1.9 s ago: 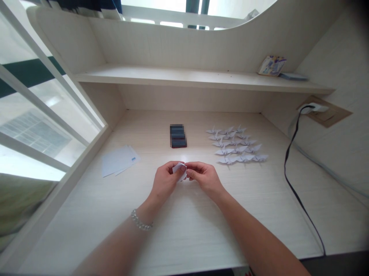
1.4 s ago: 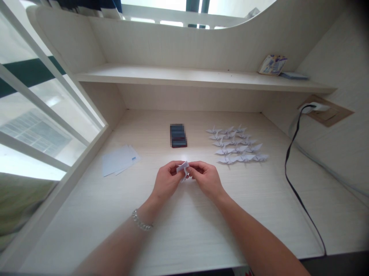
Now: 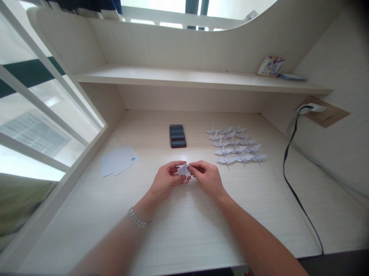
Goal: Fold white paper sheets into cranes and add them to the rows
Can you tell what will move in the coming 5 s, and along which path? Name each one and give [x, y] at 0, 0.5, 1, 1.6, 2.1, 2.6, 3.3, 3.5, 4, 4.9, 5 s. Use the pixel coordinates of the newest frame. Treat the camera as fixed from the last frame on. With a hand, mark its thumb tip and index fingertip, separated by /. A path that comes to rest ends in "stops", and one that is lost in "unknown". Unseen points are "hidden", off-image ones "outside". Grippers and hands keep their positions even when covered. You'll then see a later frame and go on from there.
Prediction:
left hand: [189, 177]/[187, 164] [190, 178]/[187, 164] [188, 174]/[188, 164] [186, 173]/[185, 168] [187, 178]/[188, 179] [185, 174]/[187, 175] [186, 174]/[188, 168] [185, 174]/[187, 169] [186, 173]/[186, 169] [183, 165]/[186, 165] [183, 165]/[187, 165]

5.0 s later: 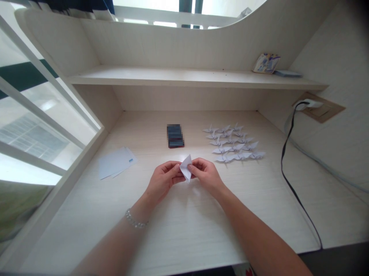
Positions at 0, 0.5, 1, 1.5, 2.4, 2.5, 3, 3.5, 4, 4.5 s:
partly folded white paper crane: [186, 167] [186, 169] [184, 169] [183, 171] [182, 176] [184, 179] [185, 186] [186, 184] [183, 175] [185, 171]
left hand: [180, 165]/[184, 166] [183, 168]/[185, 168] [183, 168]/[182, 169] [184, 171]/[184, 170] [185, 175]/[183, 177] [185, 176]/[183, 178] [188, 183]/[186, 186] [187, 184]/[185, 186] [185, 174]/[185, 176] [185, 171]/[183, 167]
right hand: [189, 167]/[188, 168] [187, 168]/[188, 170] [188, 167]/[184, 170] [186, 168]/[184, 171] [185, 172]/[183, 172] [185, 172]/[184, 172] [184, 174]/[185, 176] [191, 162]/[184, 167] [186, 168]/[183, 169] [185, 172]/[185, 172]

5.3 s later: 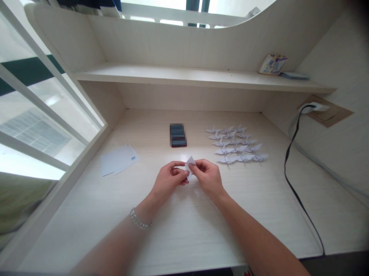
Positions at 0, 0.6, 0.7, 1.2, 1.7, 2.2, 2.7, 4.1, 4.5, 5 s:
partly folded white paper crane: [190, 166] [193, 164] [193, 164] [193, 164] [193, 164] [194, 163] [194, 164] [188, 167] [185, 172] [185, 172]
left hand: [190, 172]/[187, 166] [190, 172]/[190, 167] [190, 173]/[189, 167] [191, 173]/[190, 167] [192, 174]/[191, 166] [193, 176]/[190, 166] [194, 177]/[191, 167] [186, 170]/[185, 164] stops

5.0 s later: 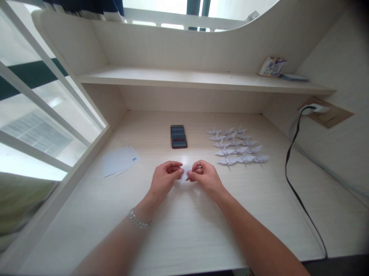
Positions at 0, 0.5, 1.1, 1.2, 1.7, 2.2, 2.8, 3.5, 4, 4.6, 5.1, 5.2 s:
partly folded white paper crane: [186, 173] [186, 175] [187, 176] [188, 177] [201, 164] [196, 166] [186, 179] [190, 172] [186, 174] [190, 174] [188, 181] [188, 182]
left hand: [185, 171]/[183, 166] [186, 169]/[186, 174] [188, 173]/[189, 176] [188, 173]/[189, 177] [182, 175]/[185, 177] [184, 174]/[185, 177] [185, 174]/[187, 177] [184, 172]/[186, 168] [185, 175]/[187, 176] [184, 174]/[186, 172] [183, 176]/[185, 179] [183, 176]/[184, 179]
right hand: [188, 172]/[193, 170] [188, 171]/[189, 173] [188, 172]/[188, 173] [190, 171]/[189, 172] [204, 158]/[203, 161] [200, 160]/[199, 161] [192, 176]/[189, 178] [193, 171]/[195, 168] [190, 176]/[187, 177] [194, 171]/[192, 174] [194, 180]/[192, 183] [196, 180]/[192, 182]

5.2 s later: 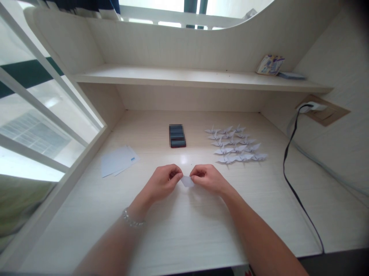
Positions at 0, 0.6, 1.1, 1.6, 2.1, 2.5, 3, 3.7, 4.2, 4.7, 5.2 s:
partly folded white paper crane: [187, 181] [186, 176] [185, 166] [185, 165] [186, 164] [185, 165] [184, 166] [184, 173] stops
left hand: [182, 175]/[183, 178] [178, 168]/[177, 173] [186, 170]/[185, 170] [186, 170]/[185, 168] [186, 171]/[186, 169] [183, 170]/[184, 170] stops
right hand: [195, 179]/[191, 181] [190, 173]/[190, 177] [189, 168]/[187, 163] [190, 167]/[190, 165] [189, 169]/[189, 168] [184, 177]/[186, 167] [186, 170]/[187, 168] [187, 169]/[185, 166] [187, 170]/[183, 167] [187, 170]/[186, 160] [187, 170]/[185, 169]

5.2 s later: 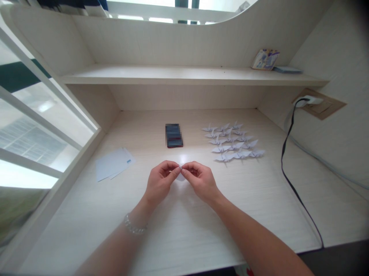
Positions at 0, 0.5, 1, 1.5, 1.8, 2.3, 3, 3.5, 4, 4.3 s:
partly folded white paper crane: [180, 174] [179, 177] [178, 176] [177, 177] [181, 171] [178, 180] [177, 179] [177, 179] [177, 181] [180, 172]
right hand: [183, 171]/[181, 170] [181, 172]/[180, 171] [179, 174]/[178, 173] [178, 175]/[180, 175] [181, 171]/[182, 172] [179, 177]/[182, 180] [177, 177]/[181, 184] [178, 179]/[184, 188] [178, 180]/[182, 187] [181, 174]/[183, 181]

